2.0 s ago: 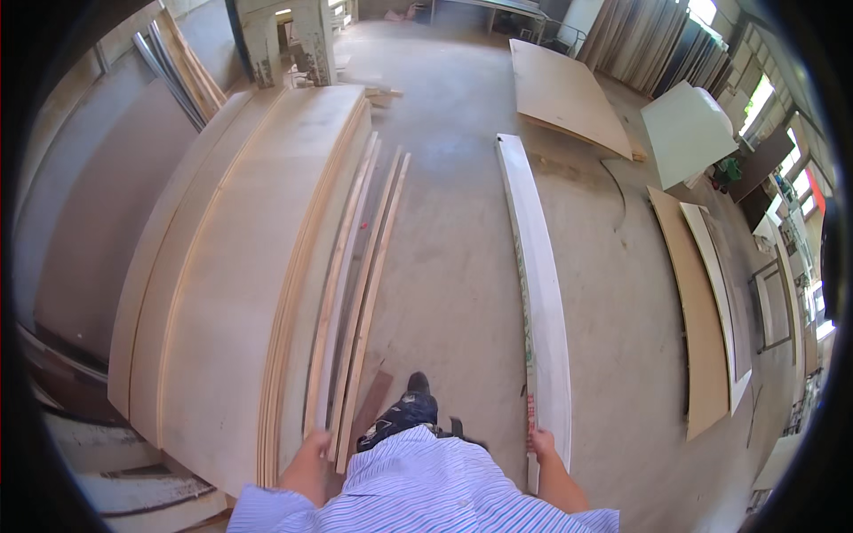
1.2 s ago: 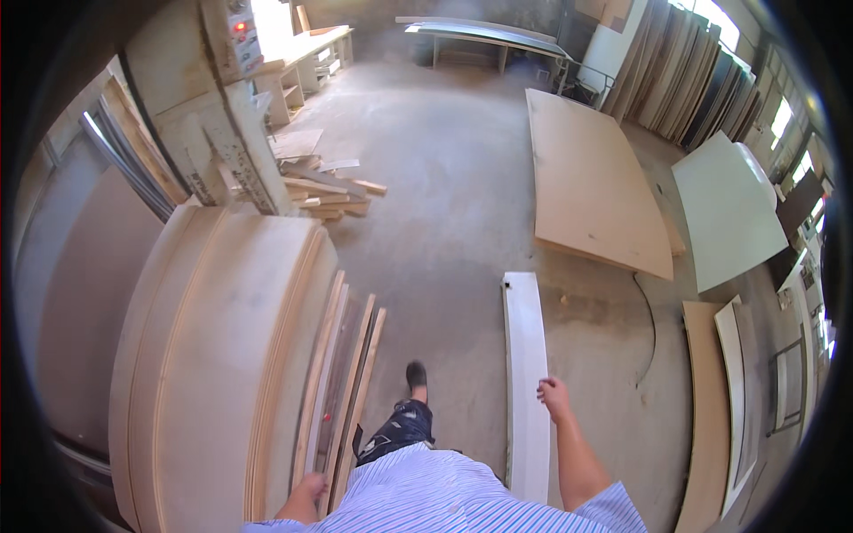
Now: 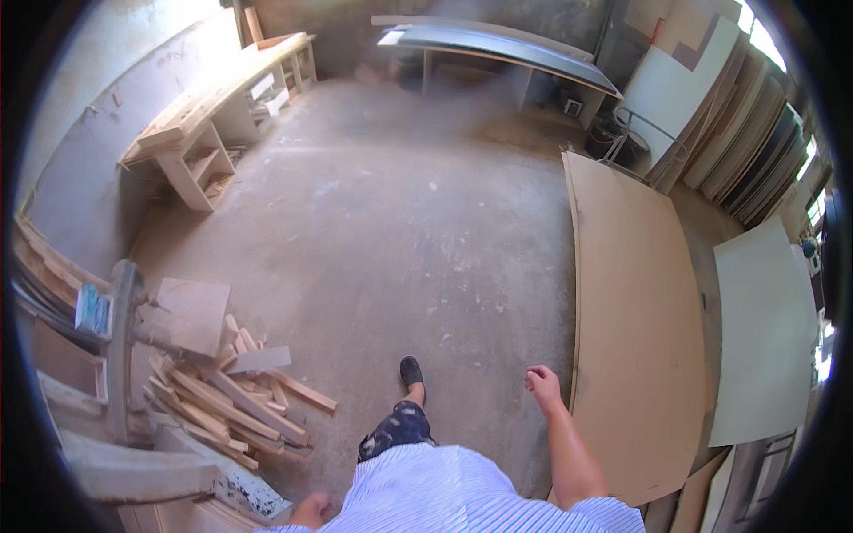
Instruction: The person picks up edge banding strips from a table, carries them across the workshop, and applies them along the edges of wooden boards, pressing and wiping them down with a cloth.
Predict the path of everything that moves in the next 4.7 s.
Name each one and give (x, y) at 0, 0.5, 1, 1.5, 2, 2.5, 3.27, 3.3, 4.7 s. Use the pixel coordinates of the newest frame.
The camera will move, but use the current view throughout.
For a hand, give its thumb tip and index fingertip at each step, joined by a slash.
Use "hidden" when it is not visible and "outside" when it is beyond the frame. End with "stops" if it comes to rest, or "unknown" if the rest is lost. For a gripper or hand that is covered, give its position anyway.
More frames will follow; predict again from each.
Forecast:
long edge banding strip, brown with a shiny blue-gray side: hidden hidden (497, 44) (497, 44) (497, 44) (451, 38) (447, 24) (449, 24) (485, 22)
left hand: (332, 492)/(334, 497) (394, 158)/(392, 162) (373, 202)/(374, 208) (418, 49)/(419, 52) (407, 22)/(410, 27) (400, 31)/(401, 39) (399, 12)/(403, 15) (399, 12)/(403, 14) (404, 2)/(405, 3)
right hand: (528, 374)/(527, 372) (528, 318)/(526, 324) (499, 109)/(498, 110) (497, 125)/(497, 128) (479, 54)/(479, 55) (464, 43)/(465, 45) (477, 38)/(474, 44) (479, 38)/(476, 45) (510, 36)/(507, 39)

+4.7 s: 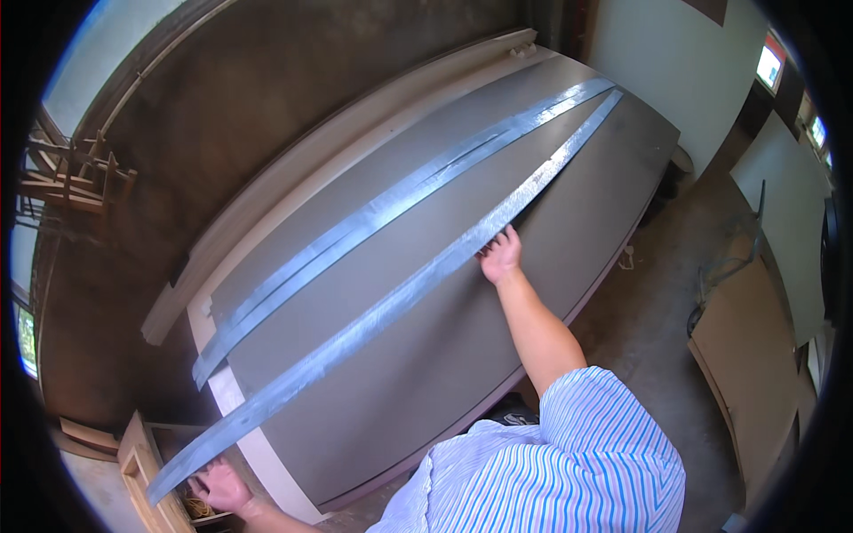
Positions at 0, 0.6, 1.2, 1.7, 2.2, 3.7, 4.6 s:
long edge banding strip, brown with a shiny blue-gray side: (437, 270) (468, 259) (474, 245) (466, 209) (468, 156) outside hidden
left hand: (192, 472)/(188, 452) outside/(184, 515) (199, 503)/(192, 501) (195, 520)/(187, 506) (156, 467)/(153, 455) (785, 287)/(781, 277) unknown
right hand: (509, 222)/(489, 221) (561, 176)/(538, 167) (574, 157)/(555, 143) (593, 115)/(571, 99) (695, 101)/(668, 72) outside unknown

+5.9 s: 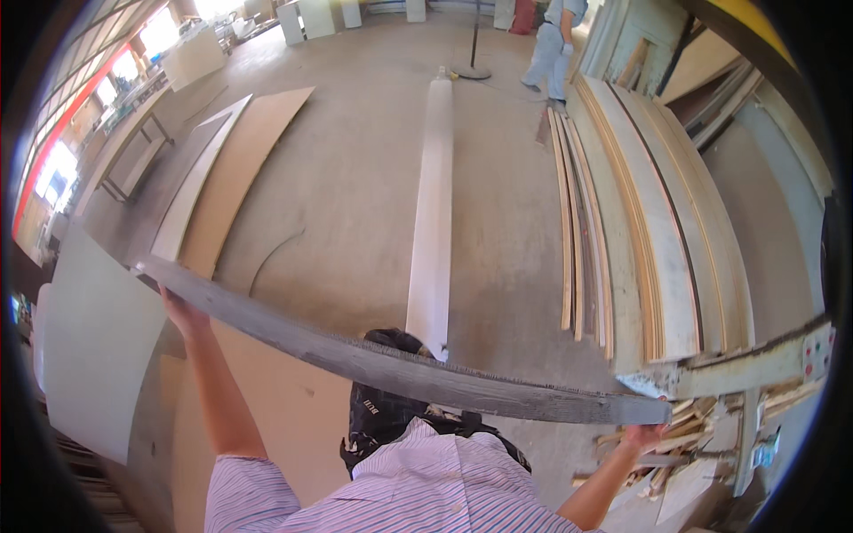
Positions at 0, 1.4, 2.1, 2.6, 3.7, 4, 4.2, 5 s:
long edge banding strip, brown with a shiny blue-gray side: (446, 388) (336, 66) (366, 27) (384, 13) (427, 2) (433, 1) (437, 3) (450, 3)
left hand: (165, 276)/(173, 263) (239, 53)/(243, 51) (311, 2)/(314, 2) outside outside outside outside outside
right hand: (667, 414)/(666, 399) (435, 64)/(435, 64) (425, 34)/(428, 37) (408, 24)/(412, 26) (403, 22)/(406, 23) (403, 17)/(406, 19) (408, 20)/(411, 22) (409, 5)/(407, 6)

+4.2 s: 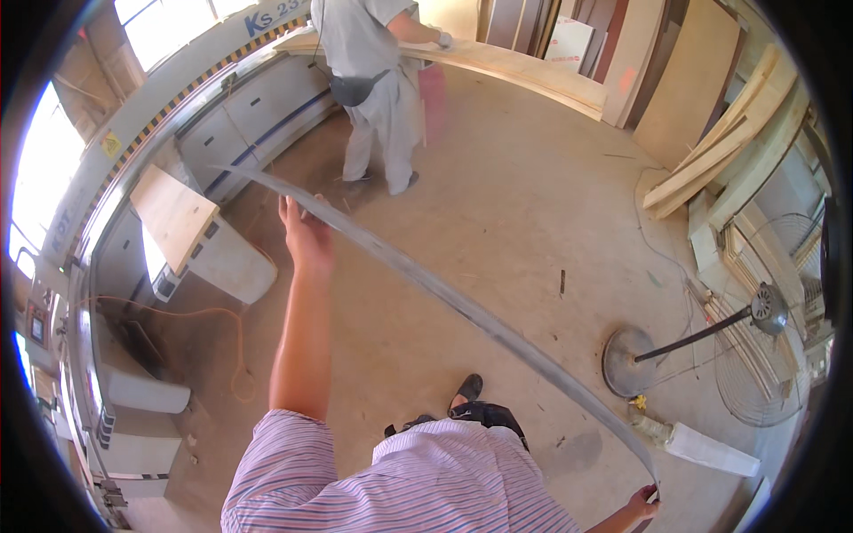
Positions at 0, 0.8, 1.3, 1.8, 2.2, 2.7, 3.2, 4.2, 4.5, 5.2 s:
long edge banding strip, brown with a shiny blue-gray side: (486, 321) (485, 265) (506, 177) (464, 88) (423, 60) (388, 65) (381, 71) (447, 87) (473, 97) (493, 100)
left hand: (291, 198)/(287, 189) (363, 157)/(364, 155) (409, 88)/(408, 91) (375, 31)/(373, 34) (350, 27)/(346, 31) (320, 42)/(315, 45) (318, 39)/(310, 46) (376, 83)/(379, 89) (390, 86)/(393, 92) (457, 58)/(460, 63)
right hand: (662, 497)/(661, 489) (668, 502)/(667, 506) (659, 499)/(658, 502) (665, 305)/(671, 321) (605, 139)/(616, 149) (505, 61)/(516, 67) (480, 59)/(481, 67) (502, 77)/(511, 73) (568, 97)/(574, 84) (573, 102)/(577, 92)

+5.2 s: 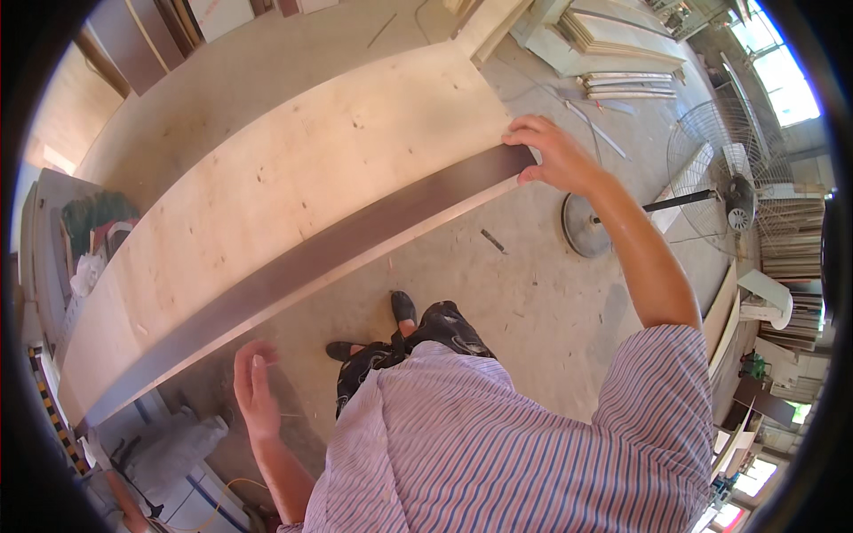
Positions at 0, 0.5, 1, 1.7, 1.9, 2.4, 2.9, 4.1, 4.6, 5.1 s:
long edge banding strip, brown with a shiny blue-gray side: (327, 249) (304, 256) (298, 259) (244, 273) (238, 274) (214, 279) (197, 313) stops
left hand: (256, 354)/(264, 343) (277, 311)/(267, 289) (353, 278)/(334, 247) (308, 277)/(289, 253) (298, 285)/(280, 257) (297, 278)/(285, 255) (313, 310)/(281, 281) (330, 397)/(311, 389) (302, 354)/(270, 347) (146, 365)/(148, 365)
right hand: (527, 177)/(510, 139) (529, 168)/(517, 131) (546, 163)/(532, 132) (546, 154)/(527, 125) (548, 152)/(529, 124) (544, 153)/(527, 121) (552, 181)/(540, 142) (553, 169)/(540, 136) (550, 170)/(536, 140) (277, 126)/(259, 117)

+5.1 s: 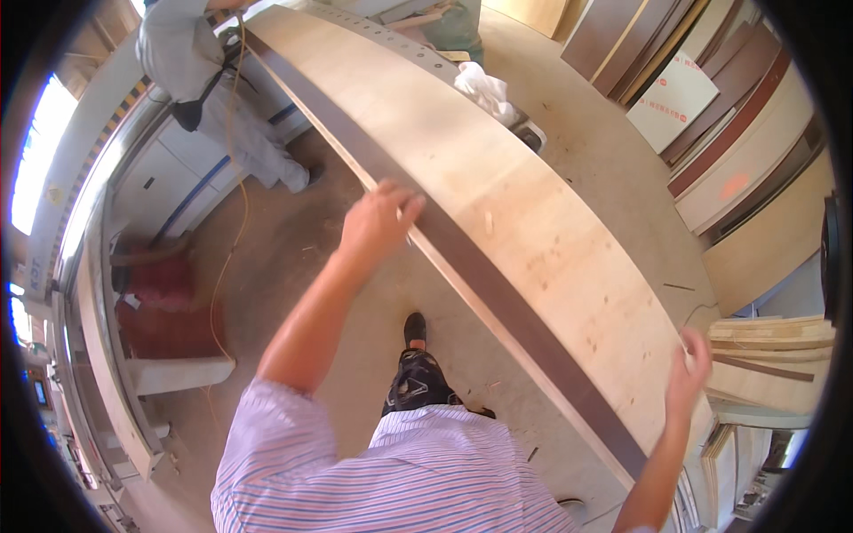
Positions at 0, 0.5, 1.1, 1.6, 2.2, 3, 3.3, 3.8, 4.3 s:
crumpled white cloth: (484, 91) (466, 70) (387, 176) (404, 197) (596, 342) (599, 390) (640, 439) (679, 495) (654, 467)
left hand: (415, 200)/(406, 194) (402, 212)/(403, 193) (336, 134)/(334, 125) (344, 131)/(341, 121) (377, 264)/(375, 242) (496, 270)/(492, 254) (490, 260)/(480, 242) (547, 304)/(538, 274) (623, 441)/(627, 426)
right hand: (677, 347)/(682, 329) (466, 60)/(464, 53) (394, 179)/(392, 180) (423, 209)/(415, 206) (582, 353)/(584, 338) (578, 400)/(597, 392) (613, 442)/(628, 431) (661, 492)/(664, 485) (637, 482)/(639, 477)

